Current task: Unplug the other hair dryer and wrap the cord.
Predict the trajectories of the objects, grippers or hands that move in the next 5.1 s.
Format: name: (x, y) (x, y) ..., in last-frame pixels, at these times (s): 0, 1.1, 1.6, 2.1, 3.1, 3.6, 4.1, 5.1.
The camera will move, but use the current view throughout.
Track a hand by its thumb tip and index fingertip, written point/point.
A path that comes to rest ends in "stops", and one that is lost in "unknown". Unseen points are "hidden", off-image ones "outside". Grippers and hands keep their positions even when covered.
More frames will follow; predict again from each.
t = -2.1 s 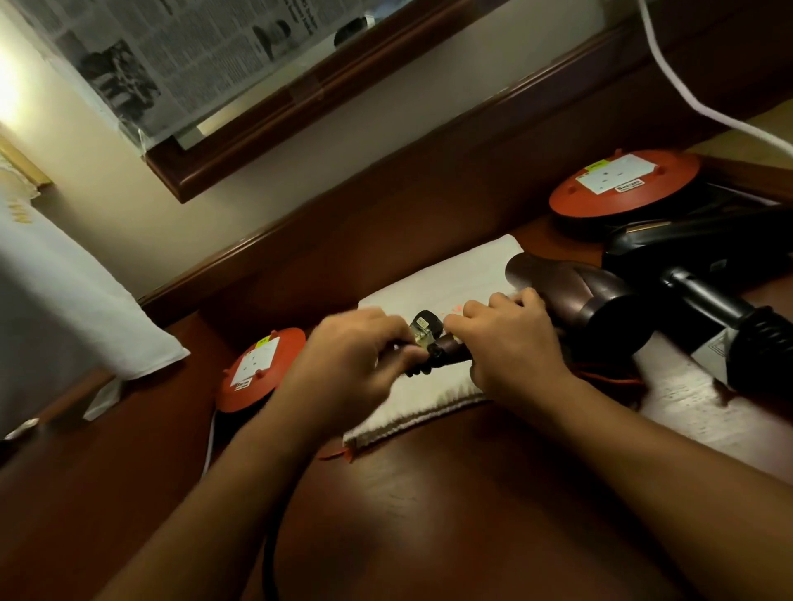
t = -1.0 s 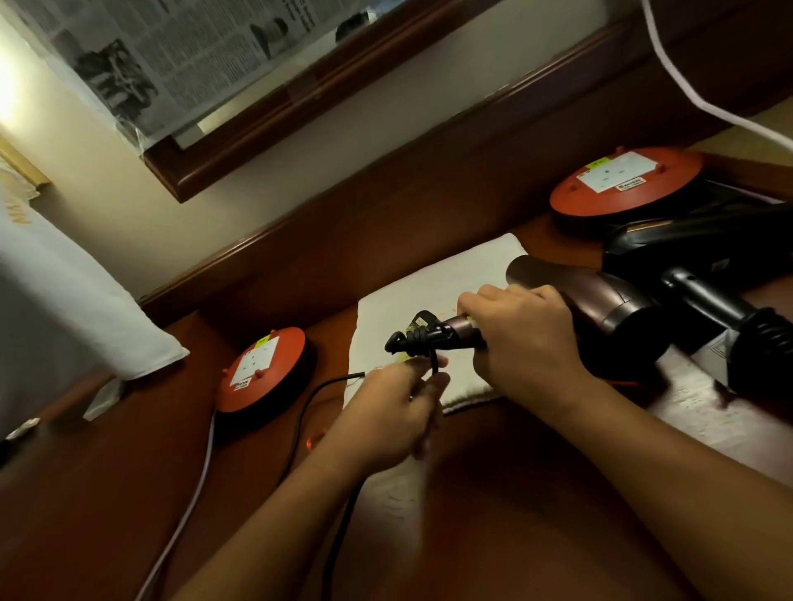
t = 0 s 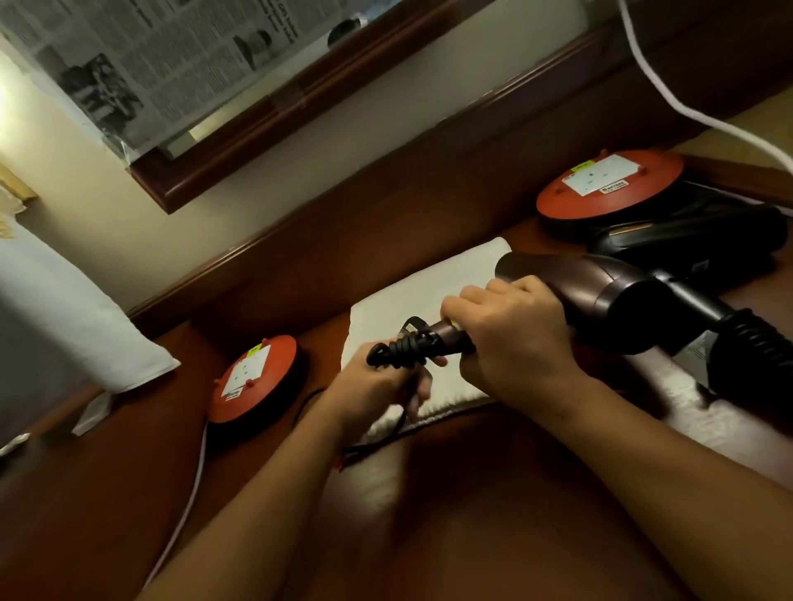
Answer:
brown hair dryer with black cord: (572, 295) (576, 300) (560, 306) (566, 285) (564, 229) (513, 208) (496, 200) (465, 181)
left hand: (422, 359)/(436, 367) (424, 350)/(424, 383) (429, 347)/(415, 339) (416, 314)/(422, 313) (420, 346)/(413, 344) (336, 288)/(345, 281) (329, 306)/(365, 322) (304, 286)/(310, 277)
right hand: (467, 340)/(460, 325) (482, 329)/(467, 311) (477, 344)/(455, 323) (490, 306)/(473, 301) (456, 270)/(434, 243) (408, 270)/(399, 275) (408, 287)/(379, 283) (364, 262)/(362, 250)

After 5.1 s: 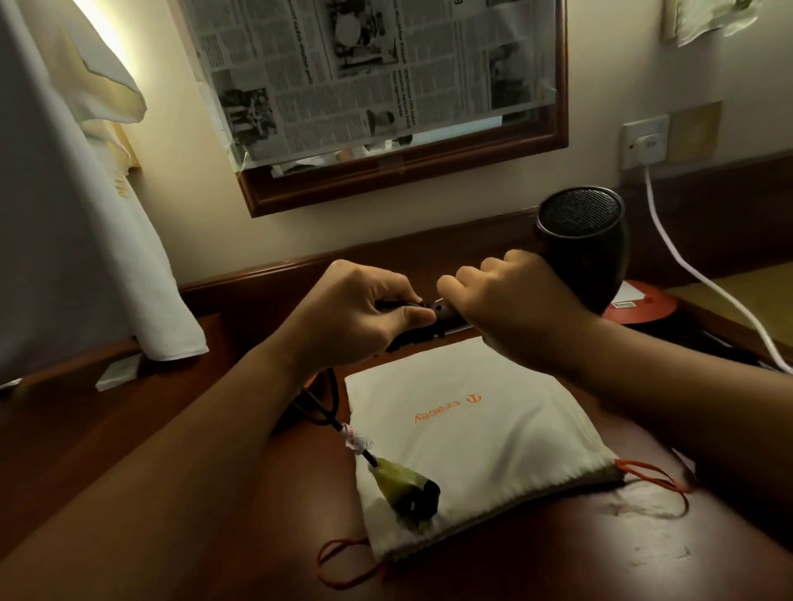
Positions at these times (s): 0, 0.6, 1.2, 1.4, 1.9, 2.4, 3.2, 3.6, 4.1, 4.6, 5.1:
brown hair dryer with black cord: (567, 270) (587, 257) (606, 270) (592, 276) (627, 274) (621, 291) (588, 369) (583, 380) (543, 377) (472, 384) (391, 384)
white storage bag with orange drawstring: (471, 434) (471, 434) (471, 434) (471, 434) (471, 434) (471, 434) (471, 434) (471, 434) (471, 434) (471, 434) (459, 456)
left hand: (426, 309)/(426, 304) (416, 314)/(430, 333) (423, 336)/(417, 316) (394, 341)/(404, 336) (470, 401)/(463, 395) (396, 341)/(411, 342) (452, 485)/(437, 473) (400, 414)/(400, 404) (419, 448)/(417, 404) (373, 473)/(391, 484) (317, 451)/(344, 481)
right hand: (460, 305)/(461, 296) (451, 293)/(456, 272) (459, 320)/(453, 310) (463, 359)/(449, 354) (441, 299)/(442, 274) (477, 378)/(465, 372) (451, 395)/(433, 364) (458, 417)/(446, 411) (449, 439)/(441, 438) (427, 482)/(397, 456) (450, 502)/(432, 462)

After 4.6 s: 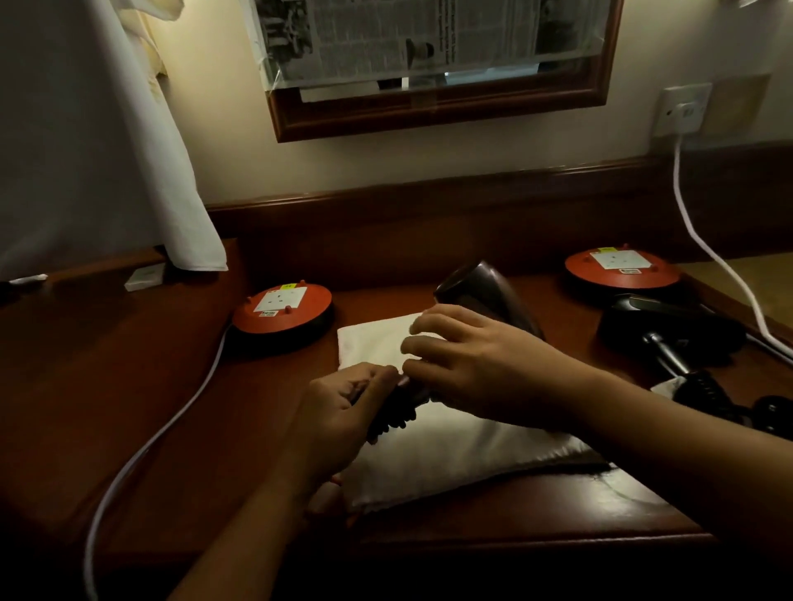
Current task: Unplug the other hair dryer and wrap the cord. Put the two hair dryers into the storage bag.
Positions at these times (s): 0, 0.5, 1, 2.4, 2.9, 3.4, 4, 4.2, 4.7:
brown hair dryer with black cord: (486, 310) (409, 306) (395, 321) (429, 351) (416, 366) (418, 355) hidden hidden hidden
white storage bag with orange drawstring: (452, 427) (459, 382) (456, 352) (453, 321) (443, 325) (432, 322) (432, 327) (441, 320) (459, 320)
left hand: (389, 375)/(402, 389) (337, 355)/(358, 385) (318, 370)/(342, 392) (404, 326)/(423, 340) (400, 344)/(399, 368) (391, 390)/(393, 401) (421, 380)/(430, 361) (456, 370)/(463, 352) (421, 365)/(417, 351)
right hand: (434, 390)/(410, 366) (448, 416)/(434, 386) (454, 391)/(453, 366) (489, 313)/(493, 310) (402, 396)/(429, 343) (414, 372)/(428, 336) (476, 374)/(472, 362) (481, 384)/(486, 350) (517, 384)/(501, 340)

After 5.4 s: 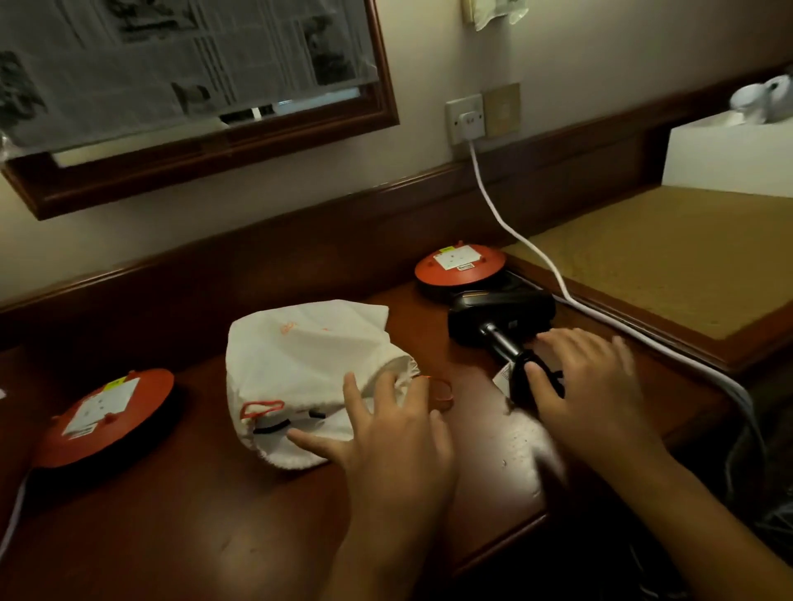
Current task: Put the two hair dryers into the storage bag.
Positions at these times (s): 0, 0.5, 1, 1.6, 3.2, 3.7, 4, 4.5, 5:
black hair dryer with coiled cord: (496, 330) (488, 330) (509, 339) (501, 332) (328, 394) (315, 352) (314, 346) (317, 329) (359, 341)
white storage bag with orange drawstring: (312, 372) (312, 372) (312, 372) (312, 372) (289, 361) (276, 355) (290, 349) (297, 353) (299, 357)
left hand: (433, 412)/(429, 375) (529, 352)/(503, 382) (524, 366)/(513, 377) (525, 383)/(516, 370) (253, 459)/(301, 429) (312, 478)/(272, 385) (306, 455)/(290, 379) (336, 402)/(338, 333) (374, 367)/(371, 333)
right hand: (532, 364)/(542, 339) (579, 397)/(578, 348) (557, 359)/(559, 338) (532, 351)/(530, 335) (404, 345)/(372, 315) (381, 329)/(351, 284) (398, 329)/(341, 268) (354, 304)/(321, 255) (385, 345)/(351, 325)

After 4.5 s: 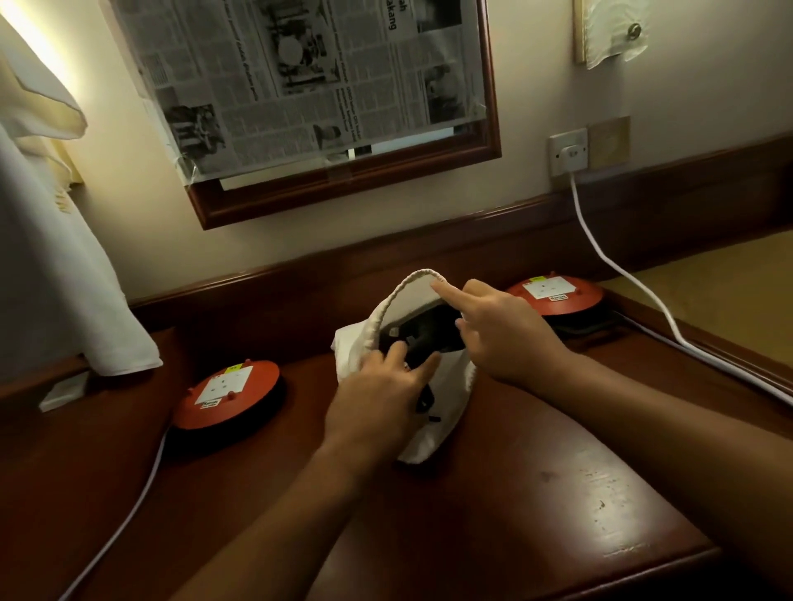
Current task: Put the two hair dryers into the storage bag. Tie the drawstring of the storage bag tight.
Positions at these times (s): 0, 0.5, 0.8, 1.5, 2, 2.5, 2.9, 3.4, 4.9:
black hair dryer with coiled cord: (415, 341) (450, 358) (423, 383) (437, 395) (437, 395) (437, 395) hidden hidden hidden
white storage bag with orange drawstring: (399, 359) (401, 363) (412, 377) (413, 377) (410, 381) (411, 371) (409, 371) (398, 361) (407, 361)
left hand: (429, 411)/(437, 346) (465, 384)/(463, 351) (435, 377)/(429, 355) (408, 422)/(398, 395) (319, 465)/(321, 468) (268, 458)/(266, 437) (407, 415)/(392, 380) (389, 420)/(391, 412) (417, 417)/(413, 428)
right hand: (456, 319)/(432, 272) (483, 362)/(453, 339) (486, 395)/(466, 354) (482, 415)/(483, 370) (498, 423)/(500, 399) (544, 391)/(547, 387) (418, 408)/(416, 382) (436, 381)/(440, 382) (476, 402)/(472, 401)

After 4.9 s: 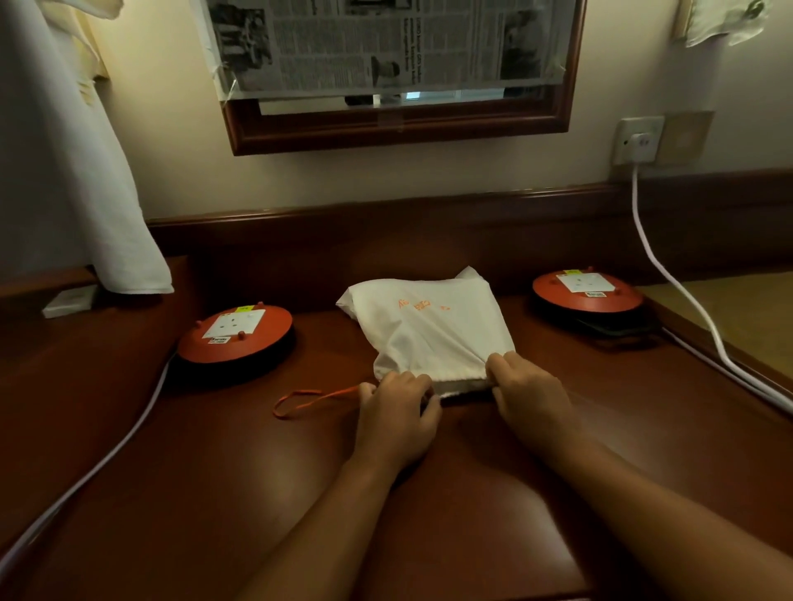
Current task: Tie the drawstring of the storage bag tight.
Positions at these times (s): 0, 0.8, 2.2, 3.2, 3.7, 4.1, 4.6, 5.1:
left hand: (436, 391)/(429, 401) (389, 381)/(386, 362) (421, 382)/(418, 374) (397, 359)/(409, 358) (417, 359)/(414, 369) (404, 349)/(377, 358) (379, 359)/(384, 344) (436, 375)/(426, 377)
right hand: (498, 386)/(496, 384) (507, 389)/(520, 384) (443, 390)/(446, 369) (476, 375)/(483, 376) (483, 378)/(489, 379) (492, 346)/(519, 355) (503, 343)/(505, 342) (460, 373)/(465, 367)

